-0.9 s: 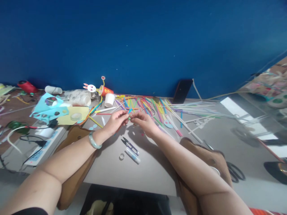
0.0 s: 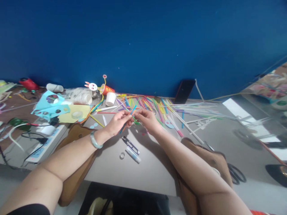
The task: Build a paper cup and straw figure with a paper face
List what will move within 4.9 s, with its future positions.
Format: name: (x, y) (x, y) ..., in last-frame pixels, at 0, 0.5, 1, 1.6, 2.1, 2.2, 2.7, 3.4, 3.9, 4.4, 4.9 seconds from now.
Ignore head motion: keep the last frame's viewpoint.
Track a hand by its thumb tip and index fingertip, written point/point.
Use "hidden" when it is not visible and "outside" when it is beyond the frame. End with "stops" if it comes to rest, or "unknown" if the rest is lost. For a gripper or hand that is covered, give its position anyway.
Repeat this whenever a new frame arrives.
bundle of blue, orange and green straws: (129, 119) (131, 115) (134, 117) (128, 123) (127, 125) (126, 125) (125, 126) (123, 123) (120, 122) (123, 121) (123, 120)
black thread snips: (131, 145) (131, 145) (131, 145) (131, 145) (131, 145) (131, 145) (131, 145) (131, 145) (131, 145) (130, 145) (128, 135)
left hand: (133, 115)/(130, 116) (132, 115)/(129, 116) (132, 119)/(133, 115) (136, 118)/(135, 117) (133, 117)/(133, 115) (134, 117)/(134, 115) (135, 118)/(132, 119) (132, 118)/(128, 119) (128, 114)/(125, 116) (127, 113)/(124, 114) (126, 112)/(125, 112)
right hand: (133, 113)/(135, 116) (133, 115)/(133, 116) (132, 113)/(135, 118) (133, 115)/(137, 116) (129, 121)/(134, 118) (129, 122)/(134, 117) (129, 123)/(135, 116) (130, 122)/(134, 114) (133, 139)/(134, 139) (131, 140)/(132, 141) (133, 134)/(132, 134)

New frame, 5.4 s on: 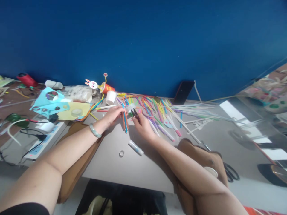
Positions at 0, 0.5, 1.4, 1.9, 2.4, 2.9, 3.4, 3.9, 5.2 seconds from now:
bundle of blue, orange and green straws: (125, 118) (127, 120) (128, 123) (129, 125) (128, 124) (130, 122) (128, 119) (126, 121) (117, 117)
black thread snips: (135, 114) (132, 116) (132, 116) hidden hidden (140, 112) (138, 113) (133, 117) (146, 108)
clear tape roll: (132, 107) (133, 108) (136, 109) (137, 110) (136, 112) hidden hidden hidden (139, 106)
right hand: (133, 117)/(133, 119) (133, 114)/(130, 124) (132, 113)/(131, 121) (132, 113)/(132, 122) (132, 112)/(133, 120) (132, 115)/(129, 113) (131, 116)/(127, 113) (129, 125)/(126, 111) (139, 109)/(141, 108)

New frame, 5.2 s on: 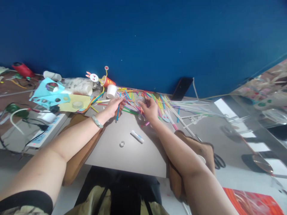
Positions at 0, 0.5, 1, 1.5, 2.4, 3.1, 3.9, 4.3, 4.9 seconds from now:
bundle of blue, orange and green straws: (118, 110) (118, 107) (124, 109) (130, 113) (140, 101) (146, 101) stops
black thread snips: (147, 103) hidden hidden hidden (138, 120) stops
clear tape roll: (140, 100) (128, 123) stops
white paper cup: (112, 91) (112, 91) (112, 91) (112, 91) (112, 91) (112, 91) (114, 93) (115, 94) (118, 94)
left hand: (124, 98)/(124, 101) (122, 94)/(122, 98) (127, 97)/(130, 101) (133, 102)/(131, 107) (136, 113)/(133, 113) (123, 97)/(122, 99) unknown
right hand: (140, 103)/(142, 102) (130, 117)/(129, 118) (128, 113)/(129, 114) (129, 112)/(130, 114) (136, 105)/(137, 106) (143, 100)/(144, 105) (145, 102)/(144, 106) (144, 103)/(143, 106) (143, 104)/(143, 108)

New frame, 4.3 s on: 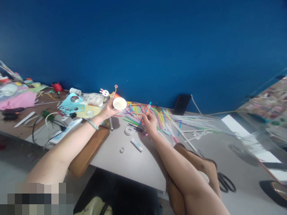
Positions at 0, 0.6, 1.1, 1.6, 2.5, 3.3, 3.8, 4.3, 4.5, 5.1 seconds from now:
black thread snips: (138, 129) (138, 129) (138, 129) (138, 129) (138, 129) (138, 129) (138, 128) (143, 116) (144, 116) (135, 124)
white paper cup: (119, 105) (121, 105) (123, 107) (121, 109) (122, 109) (125, 111) (127, 112) (127, 111) stops
left hand: (121, 111)/(118, 100) (120, 104)/(126, 106) (125, 111)/(126, 105) (128, 113)/(129, 107) (130, 114)/(129, 108) (129, 110)/(130, 108) (131, 117)/(132, 108) (133, 118)/(127, 105) (133, 117)/(126, 105) (125, 104)/(128, 107)
right hand: (143, 114)/(143, 117) (142, 115)/(143, 119) (141, 115)/(141, 119) (139, 116)/(139, 120) (143, 115)/(143, 119) (139, 127)/(140, 124) (140, 130)/(139, 130) (145, 122)/(144, 120) (144, 124)/(145, 120) (137, 132)/(136, 129)

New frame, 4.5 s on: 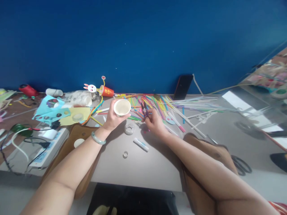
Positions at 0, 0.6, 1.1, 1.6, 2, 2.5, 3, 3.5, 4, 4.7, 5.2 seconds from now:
black thread snips: (144, 110) (136, 122) (134, 119) (133, 119) (133, 119) (133, 118) (130, 121) (133, 119) (133, 118) stops
left hand: (131, 115)/(120, 101) (118, 100)/(124, 102) (121, 101)/(126, 104) (121, 101)/(126, 104) (122, 101)/(126, 104) (122, 101)/(128, 107) (121, 101)/(127, 105) (123, 101)/(128, 106) (128, 106)/(128, 107) (131, 109)/(126, 104) (132, 109)/(127, 103)
right hand: (146, 119)/(146, 114) (140, 131)/(138, 128) (136, 124)/(136, 127) (135, 125)/(135, 128) (135, 124)/(135, 129) (137, 118)/(133, 124) (132, 124)/(134, 127) (135, 121)/(138, 128) (135, 119)/(137, 127) stops

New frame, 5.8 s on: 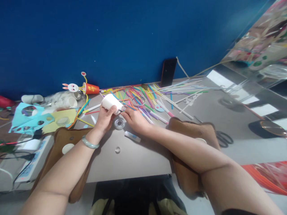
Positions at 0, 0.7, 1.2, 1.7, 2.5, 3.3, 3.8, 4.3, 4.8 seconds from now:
black thread snips: (122, 111) (121, 114) (120, 112) (121, 113) (124, 106) (127, 105) (127, 106) (124, 107) (125, 109)
white paper cup: (112, 104) (105, 101) (109, 102) (104, 101) (111, 106) (109, 108) (103, 103) (107, 105) (110, 108)
left hand: (117, 105)/(111, 97) (104, 96)/(106, 96) (110, 101)/(111, 99) (109, 104)/(105, 96) (120, 115)/(111, 98) (109, 109)/(113, 98) (97, 95)/(103, 96) (118, 112)/(106, 97) (121, 115)/(111, 100)
right hand: (121, 113)/(125, 118) (120, 112)/(124, 120) (120, 111)/(125, 120) (121, 113)/(128, 120) (125, 109)/(129, 115) (127, 107)/(131, 114) (127, 107)/(131, 114) (127, 110)/(132, 114) (127, 111)/(131, 114)

